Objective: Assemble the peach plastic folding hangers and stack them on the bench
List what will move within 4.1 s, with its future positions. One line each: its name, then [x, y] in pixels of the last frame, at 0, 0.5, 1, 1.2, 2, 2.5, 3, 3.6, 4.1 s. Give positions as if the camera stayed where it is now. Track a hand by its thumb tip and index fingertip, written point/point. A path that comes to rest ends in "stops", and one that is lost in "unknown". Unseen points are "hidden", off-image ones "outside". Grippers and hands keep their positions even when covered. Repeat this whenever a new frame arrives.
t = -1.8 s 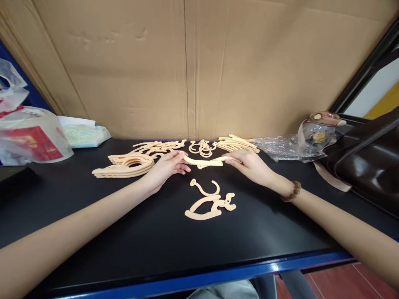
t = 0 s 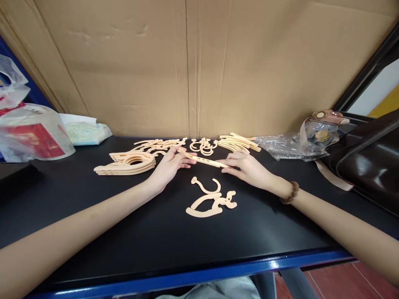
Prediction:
peach hanger inner arm: [217, 164] [213, 173] [214, 170] [212, 167] [215, 169] [218, 163] [218, 164] [221, 154] [217, 165]
left hand: [187, 151]/[187, 153] [194, 155]/[191, 156] [197, 158]/[194, 154] [193, 155]/[191, 155] [186, 151]/[195, 158] [178, 145]/[184, 150] [182, 149]/[189, 153] [173, 145]/[181, 149] [187, 145]/[191, 157]
right hand: [222, 171]/[215, 163] [214, 182]/[209, 170] [217, 176]/[209, 162] [218, 175]/[207, 163] [221, 175]/[209, 163] [223, 169]/[213, 158] [223, 171]/[212, 158] [236, 153]/[234, 159] [227, 164]/[224, 165]

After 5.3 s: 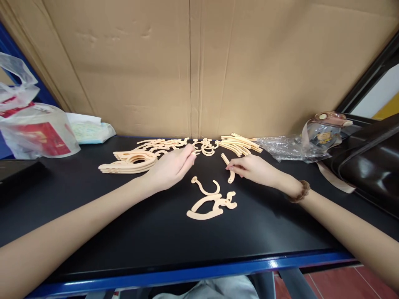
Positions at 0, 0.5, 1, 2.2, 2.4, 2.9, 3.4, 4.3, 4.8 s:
peach hanger inner arm: hidden [196, 173] [201, 161] [188, 173] [187, 173] [182, 169] [182, 168] [187, 179] [194, 182]
peach hanger inner arm: [229, 168] [229, 168] [232, 175] [232, 175] [232, 175] hidden hidden [226, 171] [225, 173]
peach hanger hook: [208, 192] [208, 191] [226, 155] [228, 160] [229, 158] [225, 163] [223, 164] [208, 150] [222, 156]
left hand: [194, 155]/[191, 163] [198, 178]/[198, 180] [211, 166]/[204, 170] [220, 182]/[205, 185] [218, 181]/[205, 187] [228, 195]/[207, 188] [219, 186]/[204, 186] [207, 166]/[207, 164] [214, 174]/[217, 175]
right hand: [232, 167]/[228, 171] [224, 169]/[222, 171] [220, 163]/[221, 168] [220, 174]/[224, 171] [221, 171]/[230, 167] [220, 179]/[225, 175] [213, 182]/[223, 178] [224, 175]/[224, 174] [224, 177]/[221, 174]

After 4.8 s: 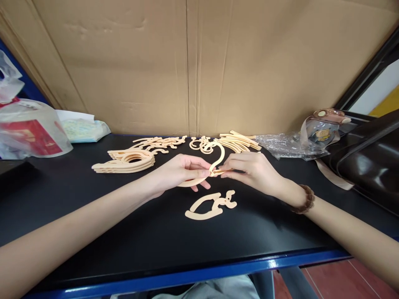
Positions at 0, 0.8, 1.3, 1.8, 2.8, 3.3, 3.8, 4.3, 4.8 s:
peach hanger inner arm: [192, 182] [193, 184] [195, 183] [199, 182] [188, 177] [212, 158] [218, 167] [226, 158] [226, 164]
peach hanger inner arm: [224, 172] [228, 176] [227, 176] [227, 175] [230, 173] [237, 152] [249, 158] [262, 165] [276, 173]
peach hanger hook: [221, 154] [224, 157] [228, 158] [230, 160] [226, 155] [229, 131] [256, 138] [268, 136] [262, 140]
peach hanger end piece: [209, 197] [209, 197] [209, 197] [209, 197] [209, 197] [209, 197] [209, 197] [208, 189] [201, 179]
left hand: [214, 174]/[216, 174] [213, 176]/[221, 175] [212, 181]/[218, 181] [216, 183]/[219, 181] [214, 175]/[219, 171] [201, 163]/[204, 165] [209, 170]/[206, 163] [205, 186]/[209, 189] [206, 178]/[199, 180]
right hand: [224, 176]/[221, 174] [223, 183]/[217, 178] [222, 184]/[220, 179] [222, 182]/[221, 177] [217, 177]/[221, 176] [231, 151]/[238, 144] [221, 172]/[212, 164] [231, 161]/[222, 157] [225, 167]/[222, 164]

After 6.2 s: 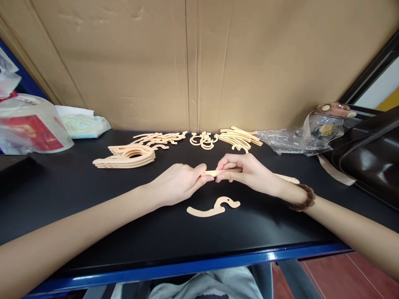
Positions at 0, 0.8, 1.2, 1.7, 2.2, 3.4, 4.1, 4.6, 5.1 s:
peach hanger inner arm: [219, 173] [217, 175] [216, 165] [208, 164] [208, 173] [192, 173] [174, 163] [165, 178] [156, 169]
peach hanger inner arm: [274, 175] [272, 173] [276, 173] hidden hidden [222, 171] [218, 189] [207, 200] [202, 183]
peach hanger hook: [245, 149] [236, 153] [231, 152] [225, 152] [220, 151] [199, 163] [188, 169] [177, 174] [177, 164]
peach hanger end piece: [203, 174] [204, 176] [196, 165] [180, 156] [202, 159] hidden hidden [178, 168] [161, 154]
peach hanger end piece: [214, 211] [214, 211] [214, 211] [214, 211] [214, 211] [215, 209] [232, 156] [234, 159] [227, 168]
left hand: [210, 176]/[197, 182] [208, 180]/[210, 166] [197, 164]/[197, 168] [177, 153]/[178, 153] [200, 168]/[201, 168] [182, 160]/[198, 155] [222, 186]/[210, 193] [221, 202]/[214, 201] [215, 183]/[207, 184]
right hand: [219, 174]/[219, 175] [218, 177]/[217, 179] [218, 168]/[223, 169] [229, 169]/[217, 169] [223, 166]/[220, 161] [224, 211]/[219, 202] [244, 161]/[231, 163] [232, 166]/[234, 167] [226, 171]/[220, 173]

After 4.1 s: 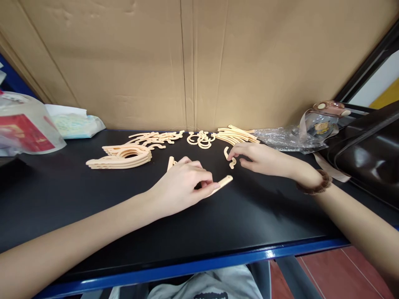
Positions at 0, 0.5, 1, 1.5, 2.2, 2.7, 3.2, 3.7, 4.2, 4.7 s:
peach hanger inner arm: [171, 163] [161, 178] [151, 169] stops
peach hanger inner arm: [215, 189] [205, 200] [200, 182] [200, 179] [207, 186] [205, 187] [205, 181] [205, 181] [205, 182] [204, 184]
peach hanger hook: [185, 168] [174, 174] [174, 164] [176, 162] [180, 162] [182, 166] [179, 163] stops
peach hanger end piece: hidden [174, 168] [156, 154] stops
peach hanger end piece: [229, 155] [232, 158] [223, 167] [225, 171] [236, 176] [237, 177] [234, 173] [234, 174] [233, 176] [234, 178]
left hand: [219, 185]/[208, 193] [218, 201]/[211, 201] [212, 183]/[204, 184] [211, 177]/[207, 179] [218, 186]/[212, 189] [220, 188]/[218, 184] [219, 181]/[212, 183] [218, 181]/[210, 186] stops
right hand: [241, 160]/[228, 162] [229, 166]/[232, 166] [224, 171]/[217, 172] [222, 174]/[224, 173] [228, 191]/[230, 185] [225, 194]/[227, 184] [224, 185]/[225, 178] [225, 185]/[225, 178] [227, 188]/[227, 182] [227, 194]/[228, 185]

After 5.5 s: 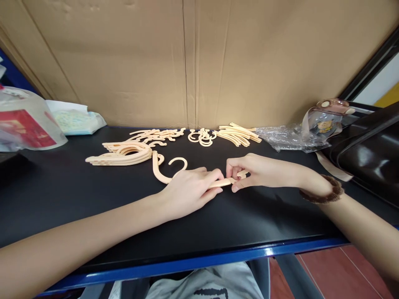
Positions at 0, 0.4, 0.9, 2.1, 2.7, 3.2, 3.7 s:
peach hanger inner arm: [156, 170] [161, 174] [175, 173] [208, 176] [207, 177] [206, 180] [201, 181]
peach hanger inner arm: [213, 184] [223, 185] [225, 176] [233, 173] [227, 171] [221, 166] [216, 167]
peach hanger hook: [183, 162] [190, 164] [201, 171] [222, 164] [219, 165] [214, 165] [210, 165]
peach hanger end piece: [161, 159] [167, 171] hidden hidden [202, 167] [198, 174] [197, 177]
peach hanger end piece: [241, 174] [250, 167] [246, 158] [231, 157] [215, 161] [208, 162] hidden
left hand: [220, 188]/[220, 184] [217, 192]/[223, 186] [207, 182]/[210, 177] [210, 180]/[212, 165] [208, 179]/[213, 161] [212, 188]/[214, 161] [213, 188]/[215, 158]
right hand: [232, 190]/[232, 183] [248, 174]/[245, 177] [250, 158]/[242, 162] [239, 155]/[235, 157] [222, 187]/[212, 157] [222, 184]/[215, 141] [219, 183]/[209, 145]

